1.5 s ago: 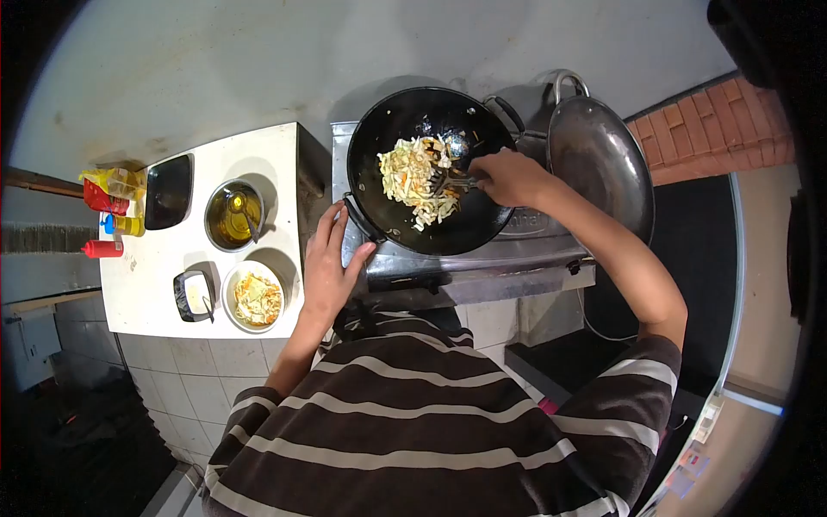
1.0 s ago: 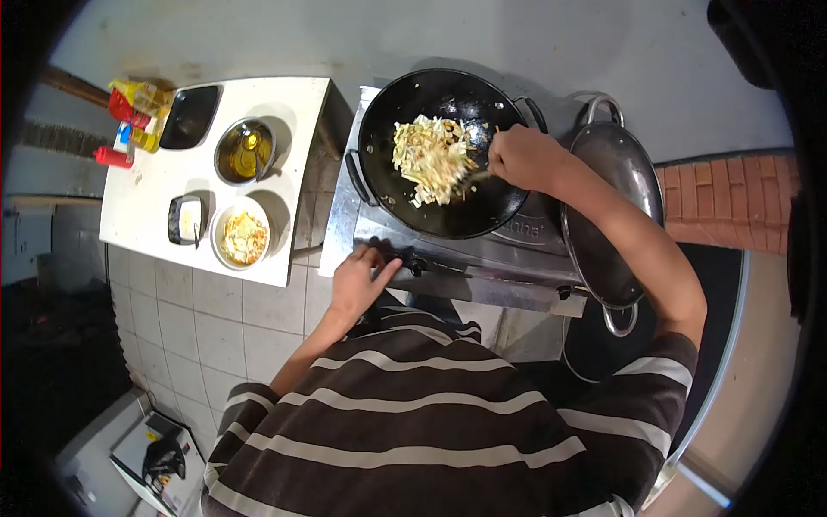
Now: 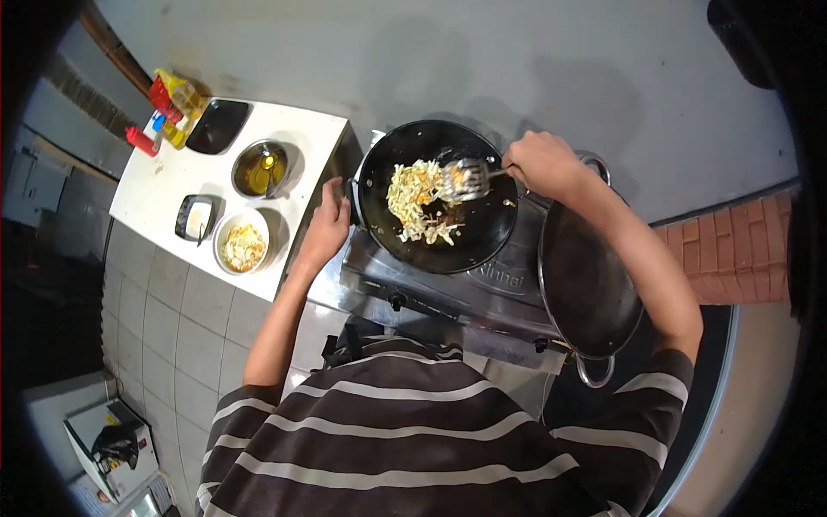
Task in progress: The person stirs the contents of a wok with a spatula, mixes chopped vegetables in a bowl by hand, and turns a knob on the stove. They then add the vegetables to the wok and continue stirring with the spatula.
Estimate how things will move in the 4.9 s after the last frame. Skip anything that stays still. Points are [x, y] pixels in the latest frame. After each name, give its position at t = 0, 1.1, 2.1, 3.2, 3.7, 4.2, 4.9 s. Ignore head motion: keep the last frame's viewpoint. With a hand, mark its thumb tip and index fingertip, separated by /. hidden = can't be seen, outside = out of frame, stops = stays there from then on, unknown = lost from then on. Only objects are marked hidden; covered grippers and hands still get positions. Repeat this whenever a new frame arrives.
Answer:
slotted metal spatula: [486, 174] [462, 141] [465, 145] [452, 240] [462, 224] [449, 234] [478, 195]
left hand: [349, 202]/[339, 185] [359, 226]/[344, 178] stops
right hand: [510, 173]/[510, 173] [507, 142]/[496, 134] [504, 149]/[494, 141] [467, 304]/[460, 260] [466, 271]/[470, 242] [455, 288]/[458, 253] [505, 219]/[503, 205]

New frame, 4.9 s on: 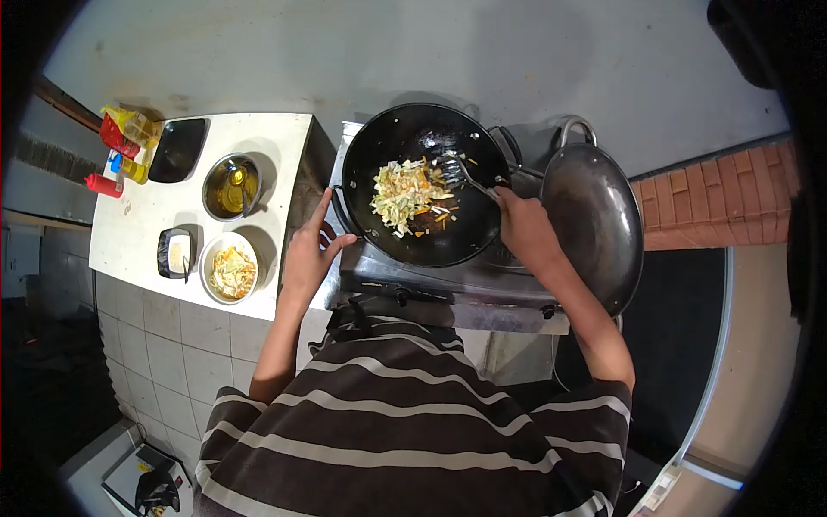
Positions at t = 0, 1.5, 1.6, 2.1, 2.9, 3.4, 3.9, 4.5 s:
slotted metal spatula: [473, 184] [420, 173] [414, 172] [442, 198] [460, 202] [447, 206] [488, 177] [446, 167]
right hand: [505, 205]/[501, 190] [459, 191]/[439, 177] [456, 194]/[430, 174] [493, 237]/[458, 209] [511, 254]/[482, 215] [468, 245]/[468, 221] [519, 170]/[524, 169] [500, 208]/[481, 181]

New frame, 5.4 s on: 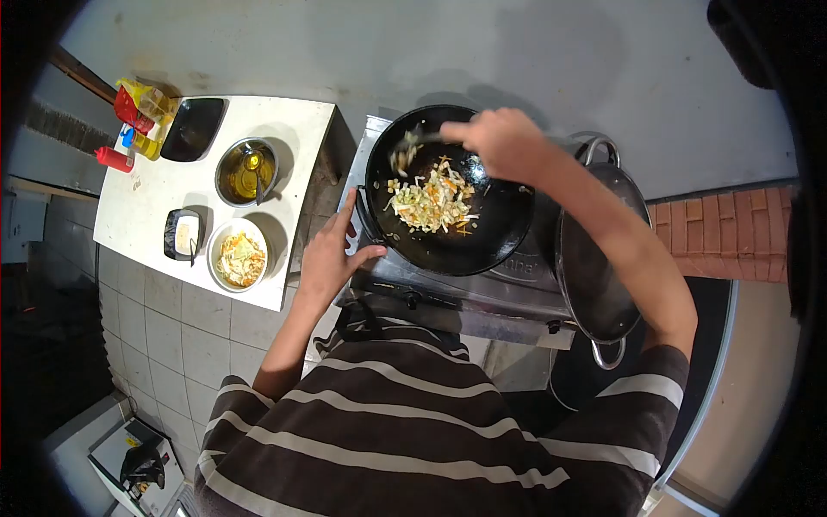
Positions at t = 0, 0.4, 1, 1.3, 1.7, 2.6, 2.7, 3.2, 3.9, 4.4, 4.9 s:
slotted metal spatula: [426, 138] [456, 154] [472, 188] [446, 224] [469, 212] [477, 177] [479, 181] [482, 180] [491, 177] [505, 203] [557, 232]
left hand: [386, 255]/[351, 187] [387, 250]/[351, 189] [383, 241]/[352, 193] [380, 240]/[353, 192] [378, 239]/[354, 192] [376, 240]/[353, 192] [378, 237]/[353, 191] [377, 234]/[354, 190] [374, 234]/[355, 194] [380, 239]/[353, 195] [388, 235]/[362, 186]
right hand: [478, 145]/[450, 135] [516, 173]/[481, 151] [517, 203]/[493, 191] [494, 238]/[474, 230] [505, 224]/[482, 217] [515, 234]/[497, 193] [516, 233]/[499, 193] [509, 229]/[499, 190] [509, 218]/[507, 187] [521, 246]/[529, 225] [562, 286]/[575, 261]

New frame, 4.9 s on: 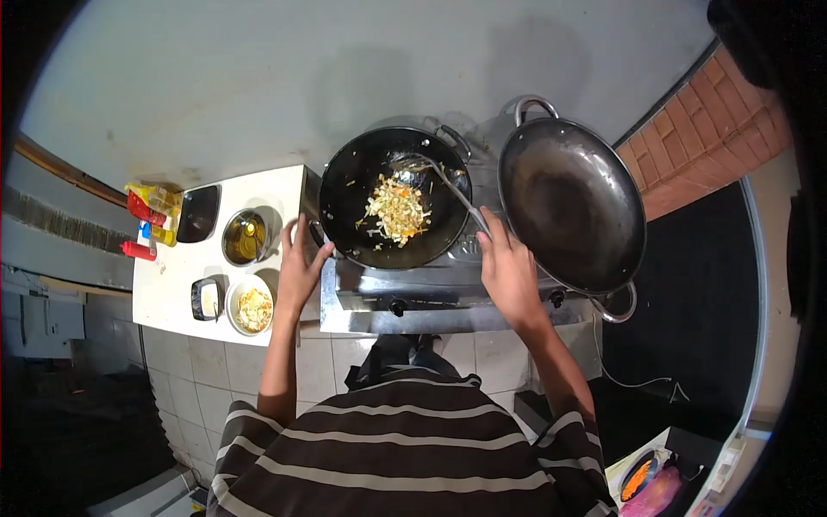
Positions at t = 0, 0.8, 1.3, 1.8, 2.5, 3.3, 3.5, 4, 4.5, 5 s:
slotted metal spatula: [452, 189] [425, 190] [426, 193] [433, 182] [413, 179] [434, 164] [430, 184] [394, 202] [409, 151] [356, 152]
right hand: [482, 236]/[486, 208] [432, 235]/[442, 208] [449, 241]/[448, 208] [456, 224]/[456, 194] [435, 204]/[438, 191] [465, 162]/[472, 162] [456, 162]/[468, 165] [412, 220]/[411, 207] [440, 148]/[431, 136] [391, 133]/[377, 134]

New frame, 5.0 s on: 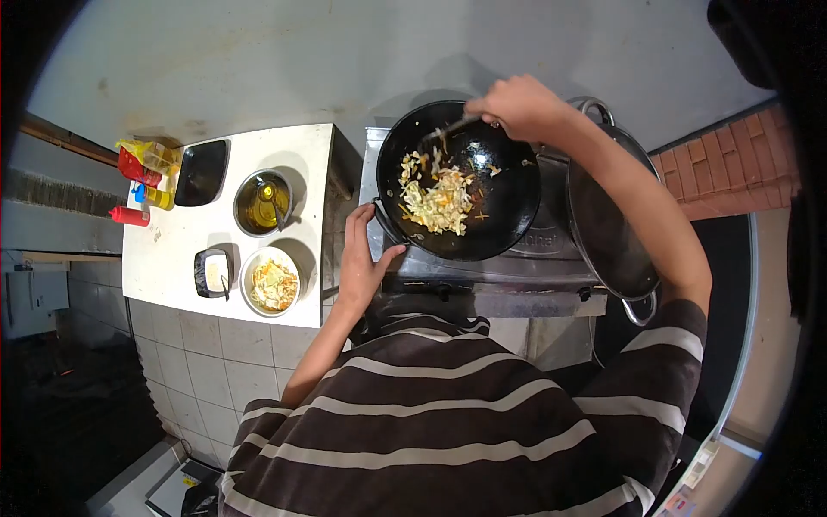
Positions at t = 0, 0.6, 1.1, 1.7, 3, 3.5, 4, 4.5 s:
slotted metal spatula: [450, 129] [473, 143] [446, 202] [432, 189] [493, 179] [493, 135] [458, 123] [427, 131]
right hand: [495, 118]/[477, 115] [518, 147]/[501, 137] [489, 206]/[485, 201] [471, 217]/[468, 214] [520, 169]/[527, 178] [527, 131]/[519, 123] [488, 116]/[476, 113] [460, 124]/[443, 121]

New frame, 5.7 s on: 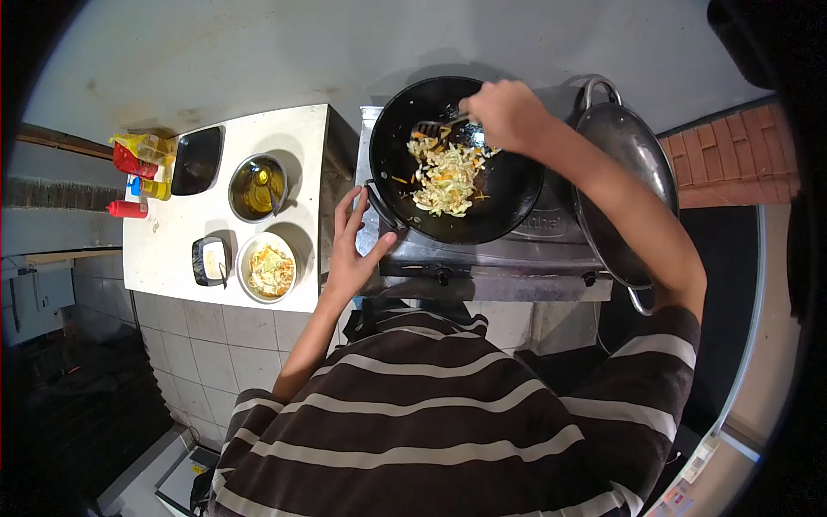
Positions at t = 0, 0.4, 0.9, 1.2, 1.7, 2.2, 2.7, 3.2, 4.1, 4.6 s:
slotted metal spatula: [450, 123] [456, 182] [481, 197] [446, 220] [464, 223] [485, 192] [472, 185] [502, 171] [467, 187] [529, 132]
right hand: [491, 120]/[479, 113] [508, 234]/[481, 191] [505, 250]/[499, 212] [463, 268]/[468, 233] [483, 278]/[489, 242] [502, 250]/[507, 215] [497, 231]/[495, 206] [535, 164]/[541, 165] [493, 230]/[494, 208] [550, 178]/[556, 154]

